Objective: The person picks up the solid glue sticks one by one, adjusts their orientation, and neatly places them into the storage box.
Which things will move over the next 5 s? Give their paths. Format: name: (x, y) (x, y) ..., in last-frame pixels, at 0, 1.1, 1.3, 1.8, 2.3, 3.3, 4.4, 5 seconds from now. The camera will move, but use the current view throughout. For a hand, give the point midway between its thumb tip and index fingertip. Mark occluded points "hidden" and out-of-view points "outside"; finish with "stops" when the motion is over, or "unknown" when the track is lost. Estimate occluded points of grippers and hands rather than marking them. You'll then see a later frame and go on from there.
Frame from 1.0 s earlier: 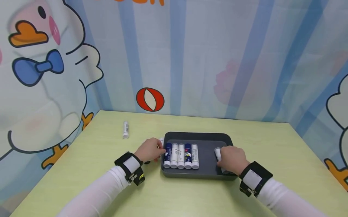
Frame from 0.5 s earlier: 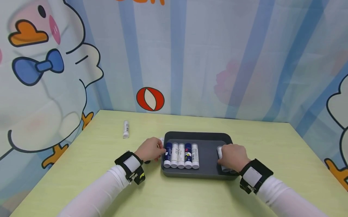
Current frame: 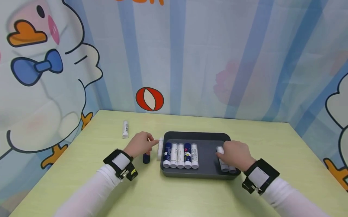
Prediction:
dark blue glue stick: (147, 157) (147, 151) (147, 151) (153, 142) (170, 147) (209, 140) (214, 158) (216, 159)
left hand: (157, 141) (148, 153) (148, 152) (152, 144) (167, 147) (161, 147) (164, 152) (153, 144)
right hand: (219, 152) (222, 146) (223, 146) (197, 139) (176, 145) (209, 143) (212, 155) (220, 150)

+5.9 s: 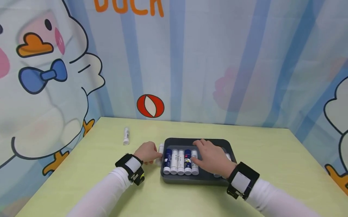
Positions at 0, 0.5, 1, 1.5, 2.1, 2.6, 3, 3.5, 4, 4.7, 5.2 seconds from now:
white glue stick: (160, 154) (153, 153) (160, 147) (177, 156) (187, 153) (210, 155) (207, 160) (207, 162) stops
left hand: (159, 152) (153, 154) (159, 147) (175, 153) (179, 148) (163, 155) (163, 156) (163, 156) (162, 156) (163, 156) (151, 143)
right hand: (191, 149) (173, 151) (174, 146) (182, 153) (194, 153) (209, 156) (206, 161) (204, 161) (205, 161) (229, 153) (228, 156)

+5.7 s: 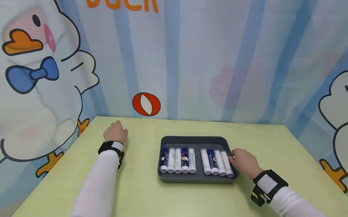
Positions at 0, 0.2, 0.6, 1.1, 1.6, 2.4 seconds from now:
white glue stick: (123, 131) (123, 129) (123, 131) (154, 121) (193, 151) (202, 160)
left hand: (126, 128) (125, 131) (126, 134) (155, 123) (192, 150) (199, 149)

